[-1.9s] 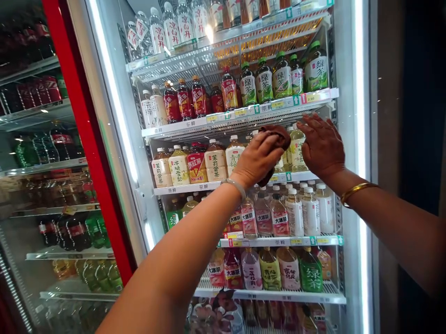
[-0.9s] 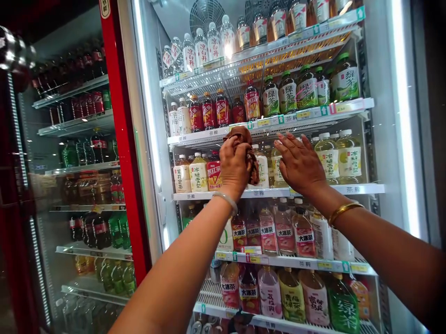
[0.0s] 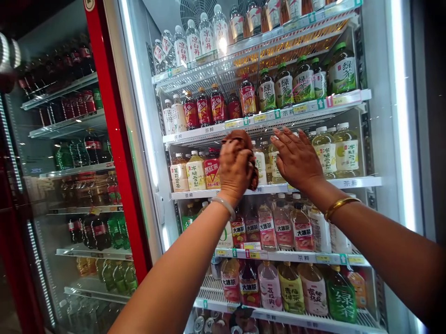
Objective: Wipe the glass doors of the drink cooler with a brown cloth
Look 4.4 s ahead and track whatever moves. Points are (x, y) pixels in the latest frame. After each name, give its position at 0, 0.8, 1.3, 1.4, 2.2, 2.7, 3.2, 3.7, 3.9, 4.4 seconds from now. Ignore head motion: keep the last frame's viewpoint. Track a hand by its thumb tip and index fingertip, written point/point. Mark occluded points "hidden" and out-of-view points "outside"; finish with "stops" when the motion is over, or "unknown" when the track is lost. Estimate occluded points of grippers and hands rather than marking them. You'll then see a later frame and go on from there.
brown cloth: (243, 152) (234, 151) (239, 156) (268, 162) (231, 154) (239, 161) (220, 154) (215, 163) (219, 156) (219, 159)
left hand: (247, 160)/(250, 154) (238, 158)/(240, 153) (242, 163)/(245, 160) (261, 179)/(267, 179) (229, 158)/(231, 155) (239, 174)/(242, 171) (223, 166)/(224, 162) (217, 171)/(218, 167) (216, 165)/(218, 162) (224, 169)/(226, 168)
right hand: (277, 156)/(269, 138) (278, 157)/(270, 138) (277, 158)/(270, 138) (277, 156)/(271, 139) (246, 164)/(238, 148) (247, 164)/(239, 149) (228, 161)/(221, 149) stops

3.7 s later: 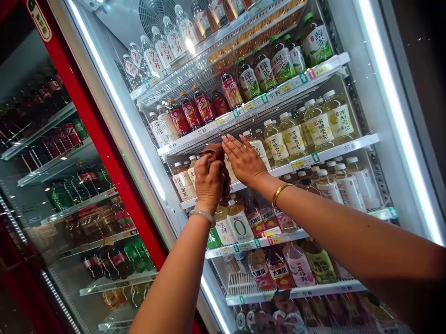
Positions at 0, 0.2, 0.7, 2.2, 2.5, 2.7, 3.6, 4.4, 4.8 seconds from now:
brown cloth: (217, 161) (219, 153) (220, 156) (189, 171) (176, 170) (173, 175) (172, 156) (175, 142) (181, 131)
left hand: (221, 168)/(221, 164) (219, 163)/(220, 158) (227, 165)/(229, 162) (194, 178)/(193, 175) (182, 178)/(180, 173) (178, 178)/(174, 172) (180, 160)/(177, 154) (181, 144)/(177, 137) (188, 137)/(186, 129)
right hand: (231, 157)/(221, 143) (231, 158)/(220, 145) (231, 158)/(220, 144) (205, 175)/(198, 157) (205, 175)/(197, 157) (206, 175)/(197, 157) (194, 165)/(187, 154) (201, 147)/(188, 134) (210, 141)/(198, 128)

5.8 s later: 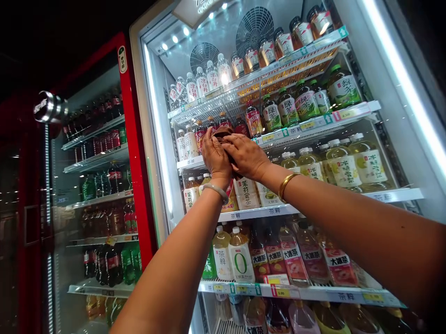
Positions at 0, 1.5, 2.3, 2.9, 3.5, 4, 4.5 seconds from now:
brown cloth: (223, 137) (255, 128) (251, 143) (270, 122) (270, 121) (265, 123) (276, 116)
left hand: (211, 137)/(210, 127) (234, 141)/(228, 128) (234, 142)/(228, 128) (245, 143)/(249, 125) (244, 144)/(247, 126) (244, 144)/(245, 126) (254, 132)/(251, 117)
right hand: (230, 158)/(222, 144) (256, 142)/(254, 132) (253, 159)/(255, 150) (269, 135)/(270, 126) (272, 134)/(274, 124) (270, 135)/(268, 126) (277, 129)/(275, 120)

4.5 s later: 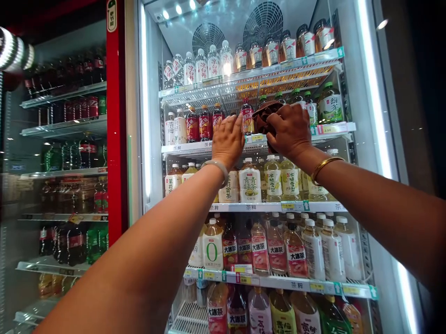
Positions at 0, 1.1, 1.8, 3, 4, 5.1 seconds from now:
brown cloth: (266, 119) (287, 115) (307, 116) (315, 111) (334, 100) (323, 99)
left hand: (243, 130)/(244, 114) (274, 127)/(278, 113) (273, 128)/(280, 110) (298, 123)/(299, 108) (298, 123)/(298, 105) (302, 129)/(306, 106)
right hand: (265, 131)/(265, 122) (288, 128)/(289, 119) (306, 129)/(306, 118) (314, 125)/(315, 112) (329, 113)/(332, 103) (322, 116)/(324, 98)

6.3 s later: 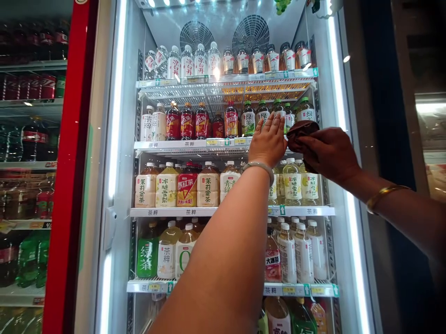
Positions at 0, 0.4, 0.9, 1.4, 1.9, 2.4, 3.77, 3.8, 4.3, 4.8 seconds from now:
brown cloth: (302, 137) (287, 145) (286, 169) (290, 187) (291, 201) (289, 216) (246, 188) (244, 188) (232, 190) (210, 204)
left hand: (281, 137)/(284, 118) (278, 157)/(277, 140) (275, 175)/(275, 154) (273, 181)/(273, 160) (272, 192)/(275, 171) (271, 202)/(274, 180) (231, 223)/(234, 196) (231, 226)/(235, 198) (241, 214)/(243, 202) (218, 218)/(225, 204)
right hand: (302, 152)/(297, 141) (286, 159)/(284, 145) (286, 184)/(281, 176) (293, 203)/(289, 196) (295, 216)/(292, 208) (294, 236)/(288, 223) (234, 214)/(234, 191) (233, 215)/(232, 192) (250, 191)/(241, 183) (227, 206)/(219, 186)

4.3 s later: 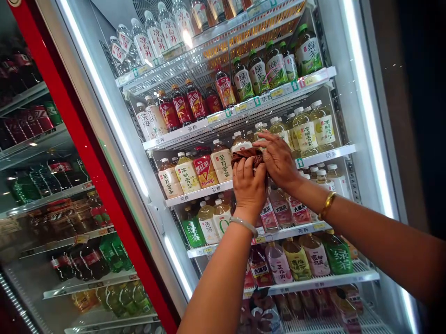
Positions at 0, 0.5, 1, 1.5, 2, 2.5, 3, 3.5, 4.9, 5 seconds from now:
brown cloth: (247, 158) (231, 175) (224, 173) (220, 166) (227, 169) (227, 177) (226, 175) (209, 170) (206, 199) (200, 198)
left hand: (261, 176)/(261, 165) (242, 185)/(245, 171) (235, 182)/(235, 174) (226, 175)/(225, 164) (232, 178)/(232, 167) (229, 184)/(229, 174) (229, 186)/(230, 175) (216, 181)/(216, 174) (210, 199)/(209, 196) (206, 197)/(203, 194)
right hand: (266, 151)/(254, 147) (247, 172)/(234, 157) (246, 173)/(234, 158) (247, 172)/(233, 157) (247, 172)/(233, 158) (247, 173)/(233, 157) (247, 172)/(234, 159) (220, 176)/(211, 160) (209, 182)/(199, 165) (208, 182)/(200, 166)

